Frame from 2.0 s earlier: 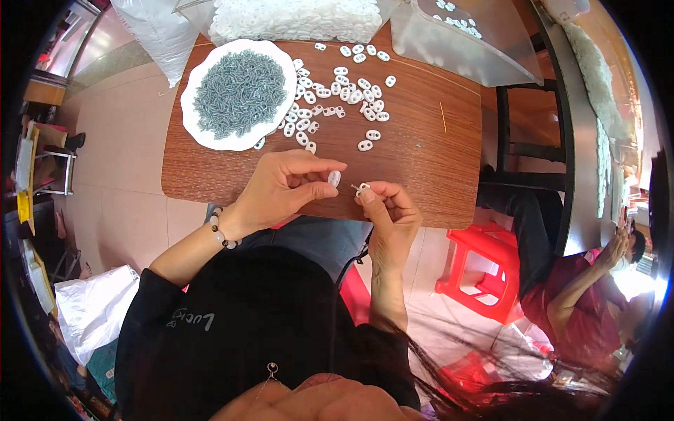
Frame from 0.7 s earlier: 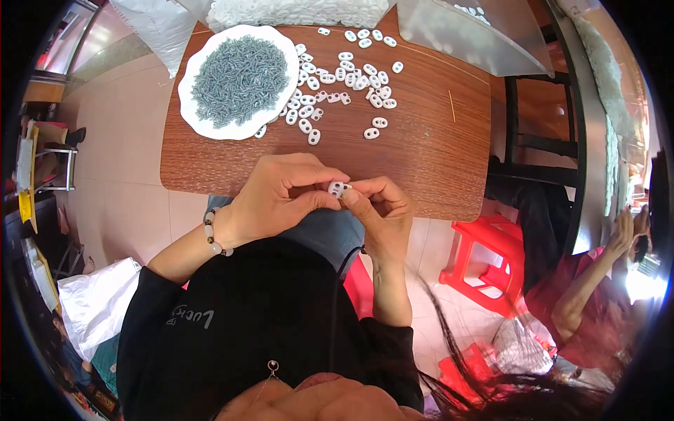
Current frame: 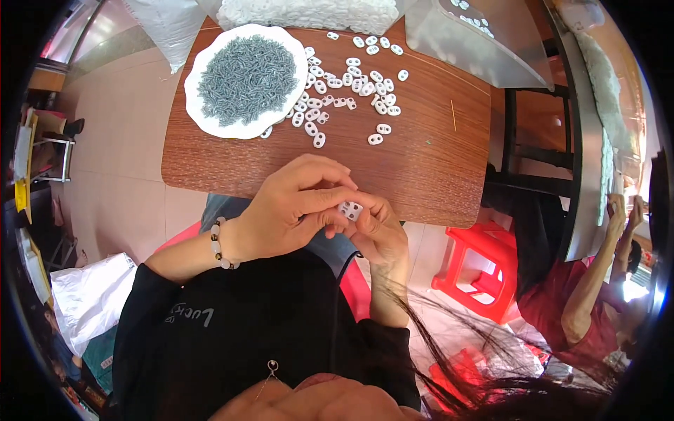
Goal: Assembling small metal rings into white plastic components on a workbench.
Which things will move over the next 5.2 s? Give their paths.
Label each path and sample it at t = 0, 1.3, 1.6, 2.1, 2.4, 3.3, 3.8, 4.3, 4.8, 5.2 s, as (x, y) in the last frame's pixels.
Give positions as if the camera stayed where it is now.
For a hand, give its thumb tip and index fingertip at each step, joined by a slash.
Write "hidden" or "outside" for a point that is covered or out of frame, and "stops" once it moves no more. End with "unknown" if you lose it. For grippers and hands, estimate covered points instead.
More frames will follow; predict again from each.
white oval two-hole plastic shell: (347, 209) (341, 219) (343, 211) (344, 201) (341, 206) (337, 205) (343, 193) (347, 192) (352, 184) hidden
left hand: (338, 212)/(357, 198) (322, 220)/(346, 200) (320, 218)/(343, 194) (333, 216)/(346, 186) (328, 222)/(342, 192) (319, 220)/(341, 192) (334, 206)/(348, 180) (338, 203)/(353, 181) (343, 196)/(355, 179) (484, 1)/outside
right hand: (371, 214)/(331, 197) (355, 210)/(330, 209) (362, 201)/(334, 210) (375, 190)/(337, 191) (367, 194)/(338, 201) (361, 195)/(329, 200) (379, 176)/(331, 178) (370, 185)/(341, 188) (378, 182)/(339, 180) (413, 177)/(384, 165)

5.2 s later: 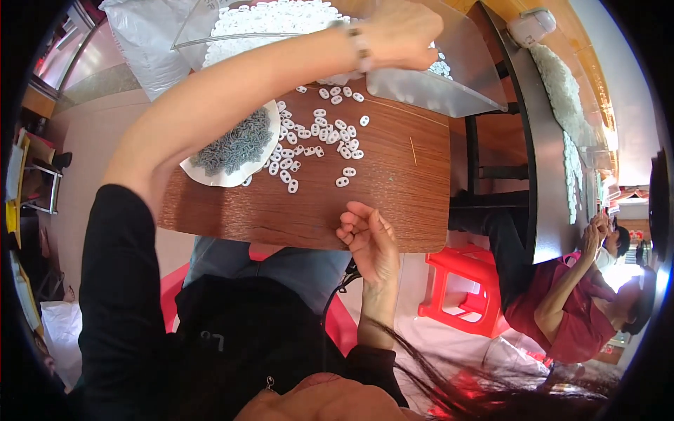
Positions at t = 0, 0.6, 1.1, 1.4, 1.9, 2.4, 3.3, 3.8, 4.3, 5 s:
small white plastic insert: (309, 151) (309, 151) (309, 151) (309, 151) hidden hidden (308, 201) (307, 212) (305, 214) (301, 215)
left hand: (431, 46)/(413, 37) (342, 146)/(334, 145) (273, 232)/(278, 227) (236, 185)/(240, 176) (219, 164)/(219, 155) (223, 148)/(219, 146) (273, 182)/(281, 182) (294, 211)/(300, 190) stops
right hand: (378, 213)/(352, 205) (366, 174)/(365, 169) (325, 155)/(323, 144) (318, 154)/(316, 145) (327, 176)/(328, 174) (328, 215)/(331, 207) (314, 203)/(312, 195) (312, 215)/(311, 206) (310, 217)/(309, 209) (306, 217)/(305, 212)

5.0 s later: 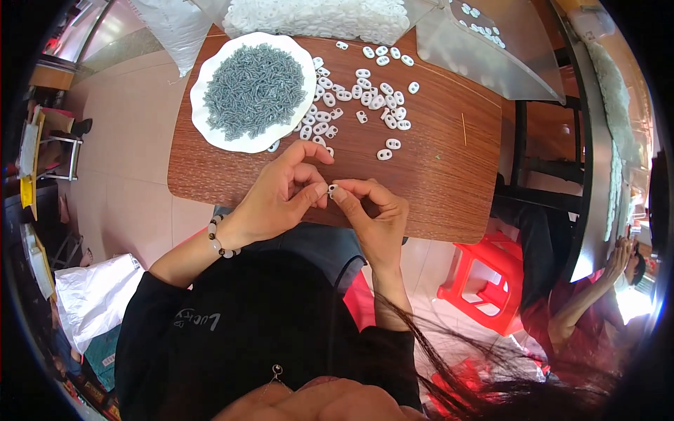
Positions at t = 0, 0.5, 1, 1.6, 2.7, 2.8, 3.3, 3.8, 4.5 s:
small white plastic insert: (333, 191) (338, 185) (377, 191) (386, 198) (375, 195) (372, 197) (372, 196) (367, 197) (355, 222)
small metal spring: (326, 193) (329, 186) (368, 190) (377, 198) (366, 192) (362, 194) (363, 193) (359, 196) hidden
white oval two-hole plastic shell: (319, 141) (319, 141) (319, 141) (326, 151) (348, 180) (351, 185) (353, 188) (351, 192) (349, 214)
left hand: (324, 189)/(329, 163) (321, 174)/(328, 163) (318, 160)/(325, 140) (333, 163)/(329, 151) (343, 176)/(350, 188) (343, 180)/(351, 191) (346, 188)/(350, 194) (347, 195)/(348, 198) (343, 216)/(347, 218)
right hand: (338, 192)/(338, 187) (343, 188)/(343, 181) (380, 194)/(382, 184) (388, 202)/(391, 192) (382, 197)/(382, 192) (377, 199)/(379, 196) (374, 199)/(379, 196) (368, 202)/(373, 197) (351, 231)/(352, 194)

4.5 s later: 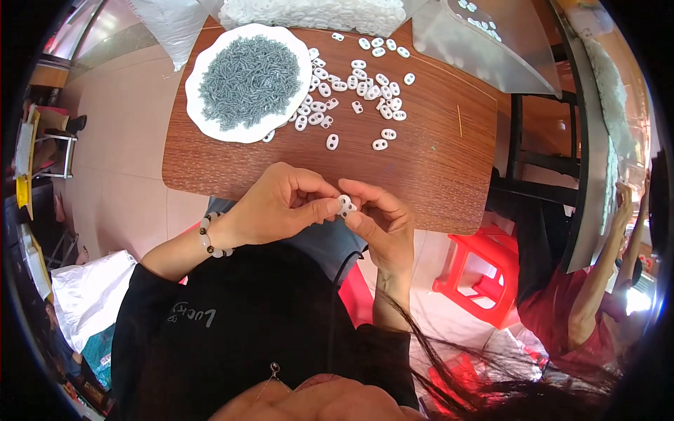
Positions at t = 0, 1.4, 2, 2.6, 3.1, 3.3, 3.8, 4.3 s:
small white plastic insert: (350, 210) (351, 227) (353, 230) hidden hidden hidden hidden hidden
white oval two-hole plastic shell: (343, 203) (346, 223) (347, 230) (361, 195) hidden hidden hidden hidden
left hand: (338, 205)/(341, 207) (339, 224)/(341, 239) (342, 229)/(348, 240) (356, 193)/(359, 206) (467, 15)/(449, 11) (466, 19)/(468, 19) (300, 121)/(300, 116) (243, 117)/(239, 104)
right hand: (345, 220)/(346, 184) (349, 238)/(337, 208) (347, 239)/(339, 212) (390, 206)/(354, 176) (416, 192)/(389, 178) (412, 189)/(388, 179) (355, 136)/(352, 130) (335, 121)/(329, 117)

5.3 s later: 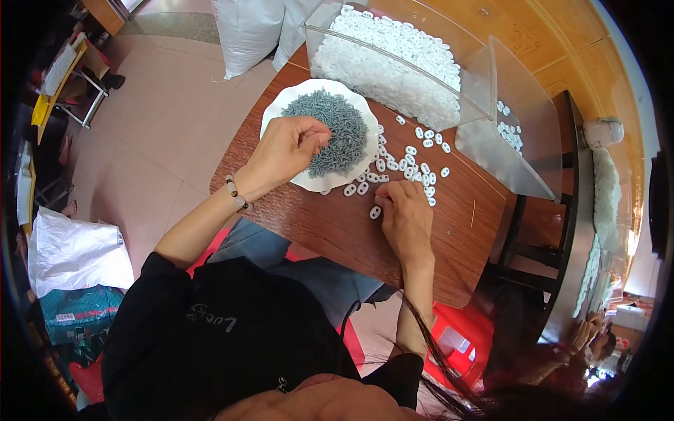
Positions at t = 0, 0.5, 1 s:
left hand: (325, 135)/(326, 139) (337, 176)/(350, 171) (345, 190)/(355, 187)
right hand: (384, 199)/(382, 191) (374, 195)/(368, 188) (360, 200)/(359, 198)

